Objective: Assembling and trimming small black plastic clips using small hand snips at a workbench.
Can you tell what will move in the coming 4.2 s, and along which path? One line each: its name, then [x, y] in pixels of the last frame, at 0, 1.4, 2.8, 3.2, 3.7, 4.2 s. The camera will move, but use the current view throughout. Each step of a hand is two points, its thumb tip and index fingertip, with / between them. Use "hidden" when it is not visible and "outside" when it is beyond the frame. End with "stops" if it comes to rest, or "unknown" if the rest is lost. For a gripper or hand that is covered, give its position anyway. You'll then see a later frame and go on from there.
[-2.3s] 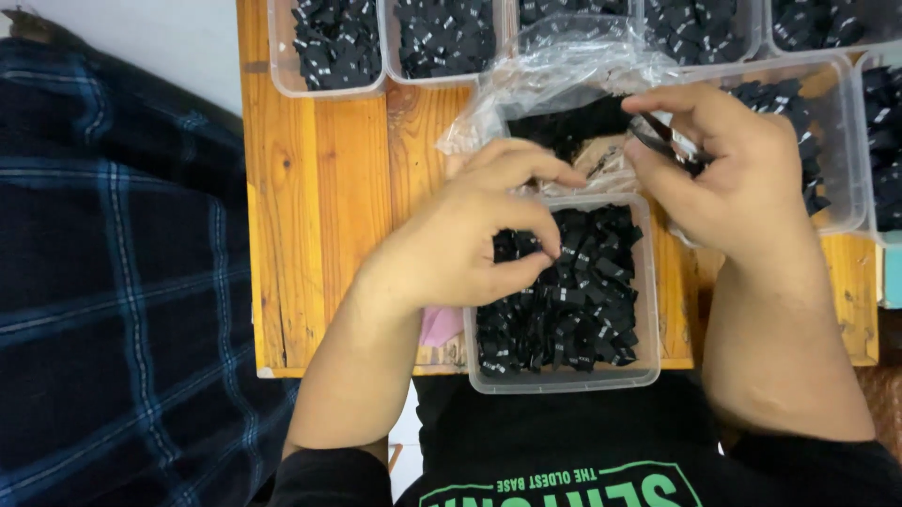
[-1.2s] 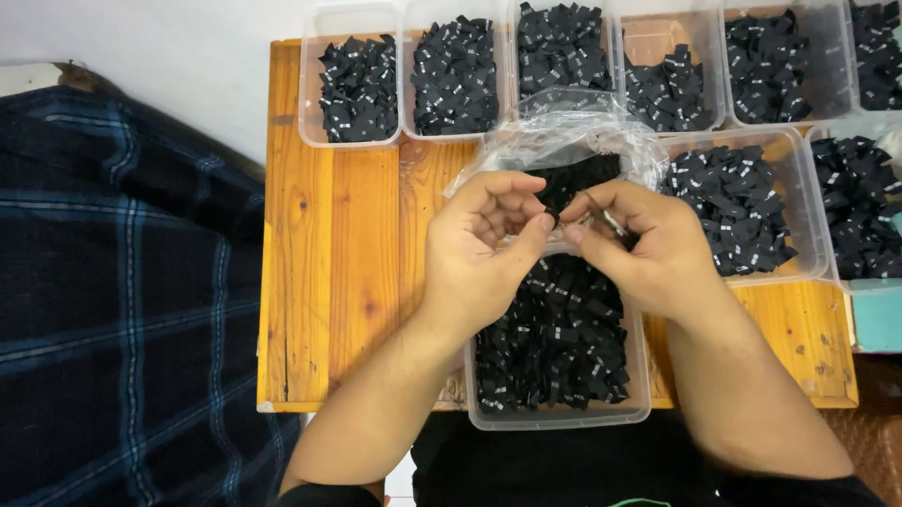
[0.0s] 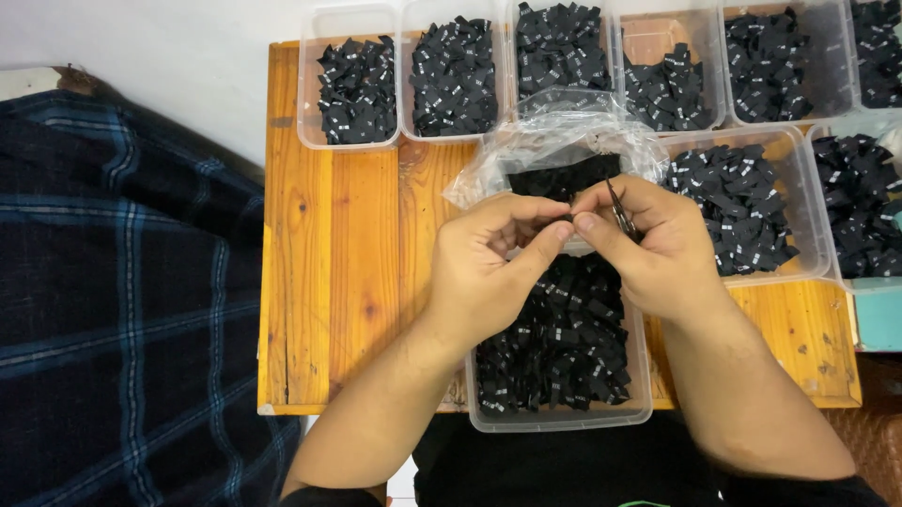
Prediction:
small black thread snips: [623, 217] [565, 221] [565, 230] [563, 233] [564, 235] [557, 232]
small black tag piece: [569, 215] [540, 203] [555, 219] [553, 221] [554, 225] [546, 221]
left hand: [566, 224]/[569, 203] [534, 205]/[535, 188] [548, 222]/[550, 213] [544, 223]/[546, 217] [550, 230]/[553, 222] [543, 225]/[549, 221]
right hand: [591, 210]/[573, 206] [578, 224]/[549, 240] [576, 231]/[562, 263] [572, 233]/[561, 265] [572, 234]/[560, 265] [566, 238]/[558, 271]

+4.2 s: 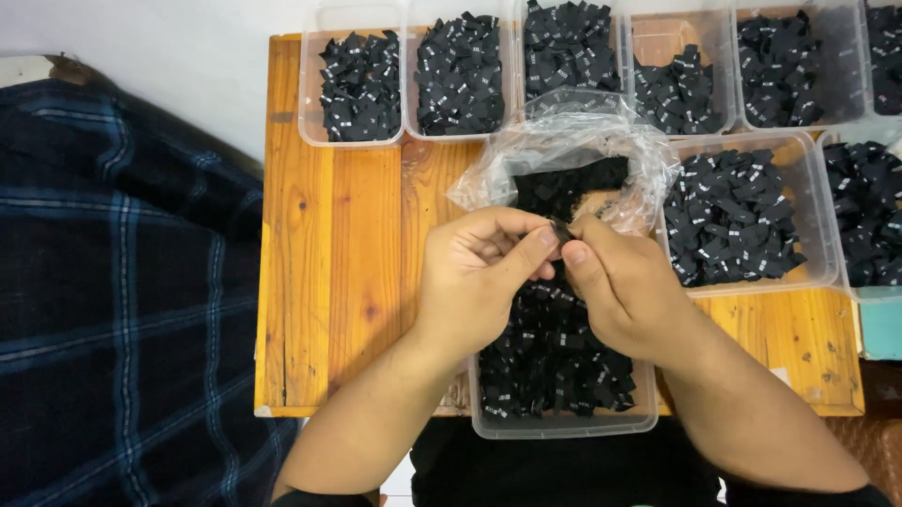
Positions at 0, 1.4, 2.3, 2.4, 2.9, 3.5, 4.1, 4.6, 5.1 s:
small black thread snips: [565, 237] [634, 234] [636, 231] [636, 230] [651, 219] [651, 218] [587, 230] [579, 239] [581, 244]
small black tag piece: [555, 225] [564, 238] [574, 241] [574, 245] [578, 236] [577, 231] [554, 230] [557, 236] [557, 244]
left hand: [552, 230]/[557, 225] [563, 247]/[555, 176] [567, 249]/[558, 180] [567, 250]/[565, 184] [567, 245]/[562, 200] [573, 243]/[578, 223] [545, 232]/[552, 226] [545, 239]/[552, 232] [559, 240]/[563, 243]
right hand: [574, 243]/[565, 276] [582, 232]/[582, 222] [584, 239]/[580, 226] [581, 238]/[578, 225] [592, 229]/[594, 231] [593, 226]/[592, 228] [582, 235]/[570, 231] [581, 244]/[566, 245] [579, 249]/[565, 247]

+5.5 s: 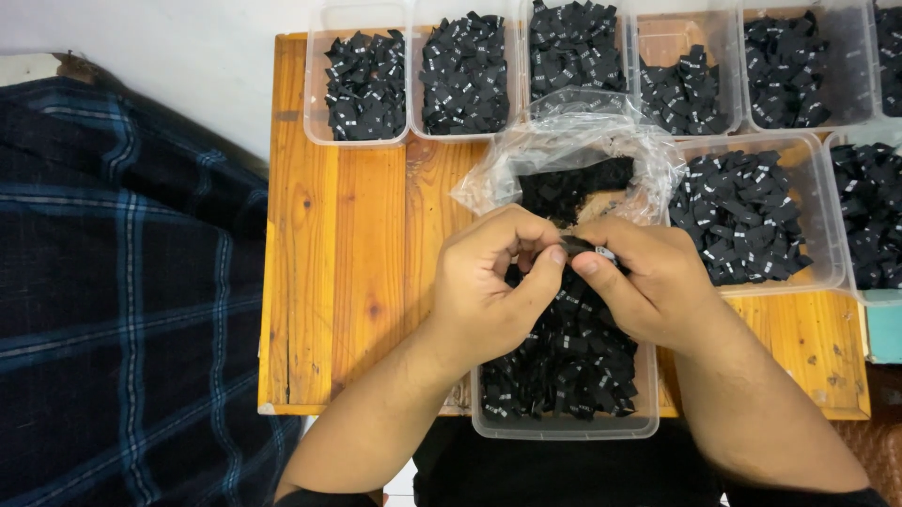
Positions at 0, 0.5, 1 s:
small black thread snips: [586, 249] [598, 219] [577, 232]
small black tag piece: [564, 244] [559, 223] [552, 216]
left hand: [563, 244]/[563, 250] [545, 231]/[553, 217] [542, 220]/[548, 210]
right hand: [576, 243]/[567, 248] [607, 215]/[584, 237] [586, 234]/[573, 245]

